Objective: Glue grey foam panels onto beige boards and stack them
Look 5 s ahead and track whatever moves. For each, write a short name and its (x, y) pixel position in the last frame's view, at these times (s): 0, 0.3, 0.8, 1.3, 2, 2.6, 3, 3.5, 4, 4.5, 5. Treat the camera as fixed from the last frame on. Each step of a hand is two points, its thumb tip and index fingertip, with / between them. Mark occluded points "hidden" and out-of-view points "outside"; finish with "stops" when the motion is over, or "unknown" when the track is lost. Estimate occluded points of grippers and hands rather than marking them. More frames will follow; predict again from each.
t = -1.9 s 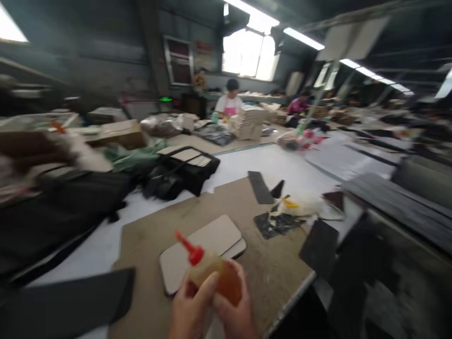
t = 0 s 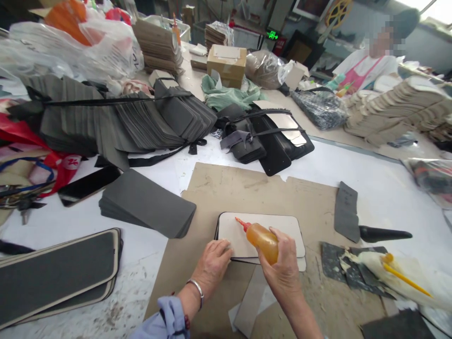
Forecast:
glue squeeze bottle with red nozzle: (262, 240) (300, 246) (292, 260) (303, 267) (280, 287) (324, 296) (278, 294) (323, 258) stops
left hand: (226, 256)/(234, 253) (226, 257)/(235, 253) (226, 261)/(233, 257) (225, 262)/(232, 257) (221, 264)/(230, 260) (220, 265)/(229, 259) (214, 267)/(229, 261) (222, 229)/(220, 221) (217, 223)/(219, 217) (221, 218)/(221, 215) (223, 221)/(227, 217)
right hand: (263, 246)/(271, 229) (298, 251)/(311, 236) (288, 263)/(305, 246) (298, 269)/(317, 252) (278, 290)/(295, 270) (318, 299)/(342, 283) (286, 303)/(285, 274) (327, 261)/(328, 248) (327, 260)/(324, 247) stops

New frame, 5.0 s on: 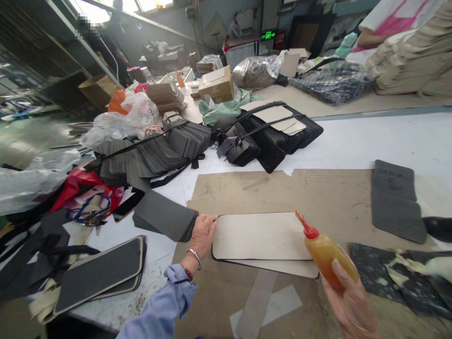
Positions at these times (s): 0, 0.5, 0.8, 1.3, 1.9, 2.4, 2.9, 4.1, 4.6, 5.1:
glue squeeze bottle with red nozzle: (328, 258) (329, 258) (329, 259) (354, 272) (392, 327) (373, 325) stops
beige board with black backing: (261, 236) (261, 236) (261, 238) (261, 245) (261, 245) (261, 245) (261, 245) (248, 241) (216, 220) (183, 197)
left hand: (213, 222)/(218, 219) (217, 224)/(221, 222) (215, 225)/(217, 222) (226, 227)/(222, 219) outside/(385, 307) outside/(334, 311) (300, 312)/(295, 315) (315, 265)/(312, 272) unknown
right hand: (333, 259)/(335, 246) (334, 259)/(335, 246) (333, 258)/(335, 246) (371, 279)/(359, 263) outside/(399, 308) (355, 320)/(383, 304) outside (316, 278)/(312, 270) unknown

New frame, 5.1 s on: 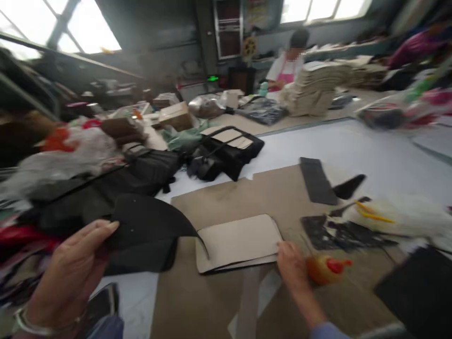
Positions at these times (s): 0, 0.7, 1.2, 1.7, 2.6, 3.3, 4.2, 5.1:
glue squeeze bottle with red nozzle: (325, 269) (325, 269) (325, 269) (325, 269) (322, 265) outside outside outside
beige board with black backing: (155, 221) (170, 204) (190, 208) stops
beige board with black backing: (239, 242) (236, 243) (229, 245) (207, 288) (240, 317) (232, 319) stops
left hand: (93, 225)/(94, 238) (187, 190)/(185, 197) (231, 274)/(215, 236) (165, 331)/(161, 307) outside/(195, 321) outside outside outside
right hand: (281, 248)/(273, 247) (277, 247)/(276, 246) (259, 258)/(249, 246) (257, 321)/(245, 307) (303, 267)/(322, 263) outside outside outside

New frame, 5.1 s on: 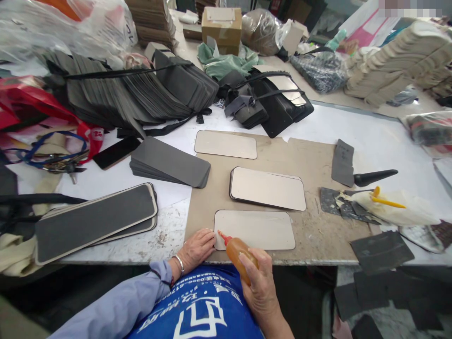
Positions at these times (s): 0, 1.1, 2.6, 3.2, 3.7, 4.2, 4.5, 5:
glue squeeze bottle with red nozzle: (240, 257) (333, 270) hidden hidden (288, 225) (288, 176) (314, 177) (282, 186)
beige board with black backing: (254, 230) (254, 230) (212, 222) (158, 183) (162, 167) (158, 167) stops
left hand: (213, 247)/(218, 242) (215, 234)/(217, 220) (166, 219)/(170, 217) (95, 158)/(101, 155) (172, 161)/(173, 155) (235, 198)/(241, 194) (236, 197)/(241, 194) (235, 195)/(238, 190)
right hand: (251, 267)/(241, 257) (320, 274)/(327, 267) unknown

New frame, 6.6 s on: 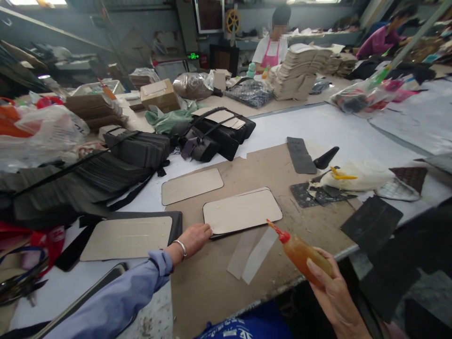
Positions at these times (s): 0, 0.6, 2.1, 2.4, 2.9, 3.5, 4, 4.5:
glue squeeze bottle with red nozzle: (305, 259) (291, 262) (219, 223) (218, 222) (217, 220) (216, 219) (226, 219) (244, 213)
beige board with black backing: (242, 211) (245, 209) (264, 198) (282, 149) (276, 114) (249, 171) stops
left hand: (208, 234)/(208, 237) (210, 224)/(209, 228) (253, 182)/(251, 189) (313, 94)/(302, 100) (323, 44)/(316, 40) (240, 164)/(237, 168) (157, 190)/(154, 189) (220, 237)/(225, 230)
right hand: (309, 262)/(314, 250) (297, 264)/(294, 251) (227, 224)/(225, 211) (226, 226)/(222, 212) unknown

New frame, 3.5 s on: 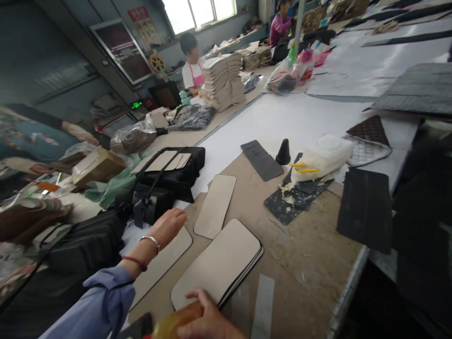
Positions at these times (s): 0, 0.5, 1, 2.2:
glue squeeze bottle with red nozzle: (177, 325) (178, 334) (200, 311) (201, 335)
left hand: (188, 218)/(188, 222) outside outside/(198, 329) outside/(195, 336)
right hand: outside/(186, 300) (180, 335)/(182, 314) (201, 318)/(200, 292) (216, 336)/(194, 328)

